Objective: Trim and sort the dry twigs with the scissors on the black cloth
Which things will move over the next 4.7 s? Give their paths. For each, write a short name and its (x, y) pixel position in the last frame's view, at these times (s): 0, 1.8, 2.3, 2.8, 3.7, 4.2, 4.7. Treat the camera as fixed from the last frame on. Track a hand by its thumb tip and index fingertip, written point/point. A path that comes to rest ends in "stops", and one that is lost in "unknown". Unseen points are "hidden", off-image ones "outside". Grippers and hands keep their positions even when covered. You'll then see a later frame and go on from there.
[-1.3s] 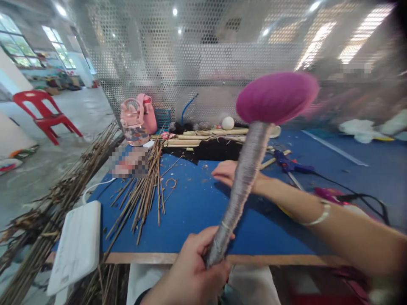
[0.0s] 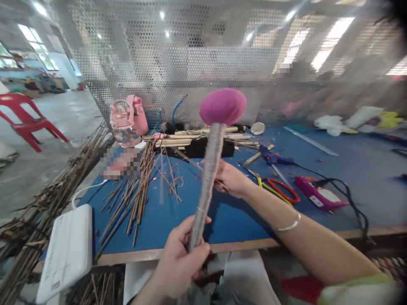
gray wrapped stick with magenta head: (207, 186) (200, 188) (203, 187) (202, 187) (193, 180) (71, 169) (131, 177)
thin dry twig: (235, 176) (250, 180) (241, 189) (251, 179) (262, 176) (188, 181) (166, 181)
left hand: (209, 244)/(209, 221) (209, 220)/(205, 202) (210, 221)/(206, 201) (209, 221)/(207, 203) (205, 216)/(201, 203) (131, 236)/(128, 211) (157, 230)/(155, 212)
right hand: (205, 174)/(201, 170) (221, 200)/(211, 204) (218, 200)/(209, 201) (222, 200)/(210, 203) (226, 187)/(215, 183) (186, 192)/(181, 199) (193, 170)/(186, 164)

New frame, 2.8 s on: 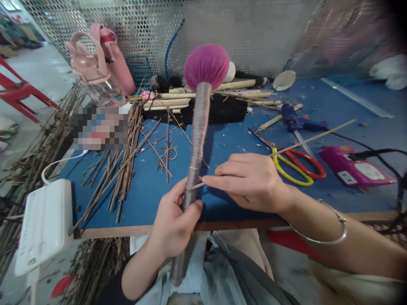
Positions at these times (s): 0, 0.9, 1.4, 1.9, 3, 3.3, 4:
gray wrapped stick with magenta head: (196, 161) (180, 152) outside (67, 151) (210, 203) (202, 214) (198, 226)
thin dry twig: (277, 153) (290, 146) (174, 154) (142, 155) stops
left hand: (202, 202)/(201, 180) (194, 202)/(191, 182) (56, 248)/(75, 200) (106, 234)/(123, 196) (203, 242)/(209, 222) (160, 213)/(166, 188) (190, 188)/(198, 175)
right hand: (221, 180)/(204, 182) (228, 163)/(213, 157) (174, 168)/(168, 176) (187, 139)/(179, 131) (232, 168)/(224, 138) (230, 146)/(231, 140) (219, 165)/(218, 155)

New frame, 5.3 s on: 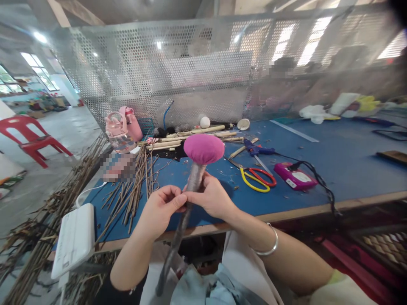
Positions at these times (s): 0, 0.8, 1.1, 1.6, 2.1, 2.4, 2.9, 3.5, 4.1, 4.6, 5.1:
gray wrapped stick with magenta head: (185, 213) (188, 214) (188, 212) (189, 211) (190, 209) (190, 210) (184, 191) (180, 173) (182, 174) (179, 177) (168, 191)
left hand: (188, 195)/(181, 201) (192, 208)/(199, 201) (192, 212)/(199, 200) (190, 212)/(200, 199) (189, 214)/(200, 198) (191, 208)/(200, 198) (189, 175)/(195, 178) (169, 146)/(169, 147) (186, 178)/(189, 174) (188, 188)/(195, 178) (154, 166)/(169, 188)
right hand: (182, 196)/(189, 187) (188, 169)/(197, 170) (187, 169)/(196, 169) (189, 167)/(198, 168) (187, 170)/(196, 169) (188, 169)/(197, 169) (199, 149)/(190, 159) (203, 212)/(200, 214) (194, 216)/(190, 216) (195, 230)/(189, 221) (194, 244)/(183, 248)

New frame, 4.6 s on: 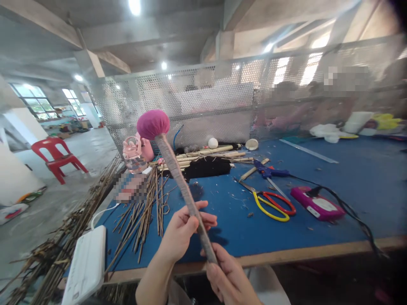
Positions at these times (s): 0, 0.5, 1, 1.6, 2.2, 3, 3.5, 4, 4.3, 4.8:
gray wrapped stick with magenta head: (189, 202) (179, 217) (183, 219) (191, 215) (170, 211) (183, 202) (177, 198) (215, 185) (218, 180) (210, 181)
left hand: (200, 216)/(206, 204) (167, 192)/(181, 216) (162, 180)/(171, 173) (169, 200)/(188, 194) (178, 210)/(178, 231) (184, 212)/(198, 208) (201, 229)/(201, 225) (193, 217)/(209, 221) (217, 240)/(230, 265) (215, 250)/(235, 264)
right hand: (208, 264)/(200, 251) (207, 282)/(195, 286) (212, 284)/(210, 280) (211, 273)/(216, 278) (181, 280)/(178, 254) (201, 245)/(199, 252) (200, 252)/(200, 251) (215, 199)/(213, 210) (214, 191)/(215, 200) (212, 190)/(212, 203)

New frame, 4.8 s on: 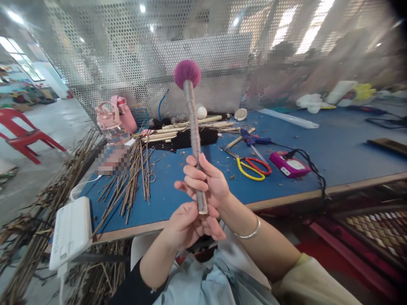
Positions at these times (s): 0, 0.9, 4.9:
gray wrapped stick with magenta head: (195, 142) (166, 184) (181, 105)
left hand: (198, 205)/(216, 215) (155, 152)/(160, 159) (163, 203)/(164, 209)
right hand: (198, 153)/(197, 165) (195, 204)/(198, 226) (199, 145)/(197, 141)

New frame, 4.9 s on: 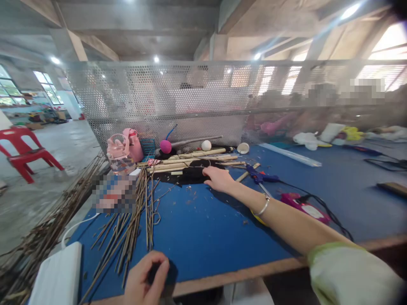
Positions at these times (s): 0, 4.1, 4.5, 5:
black cloth: (196, 174) (198, 174) (196, 180) (205, 217)
right hand: (206, 181)/(204, 176) (205, 186)/(205, 183) (200, 183)/(202, 184) (208, 275)/(200, 265)

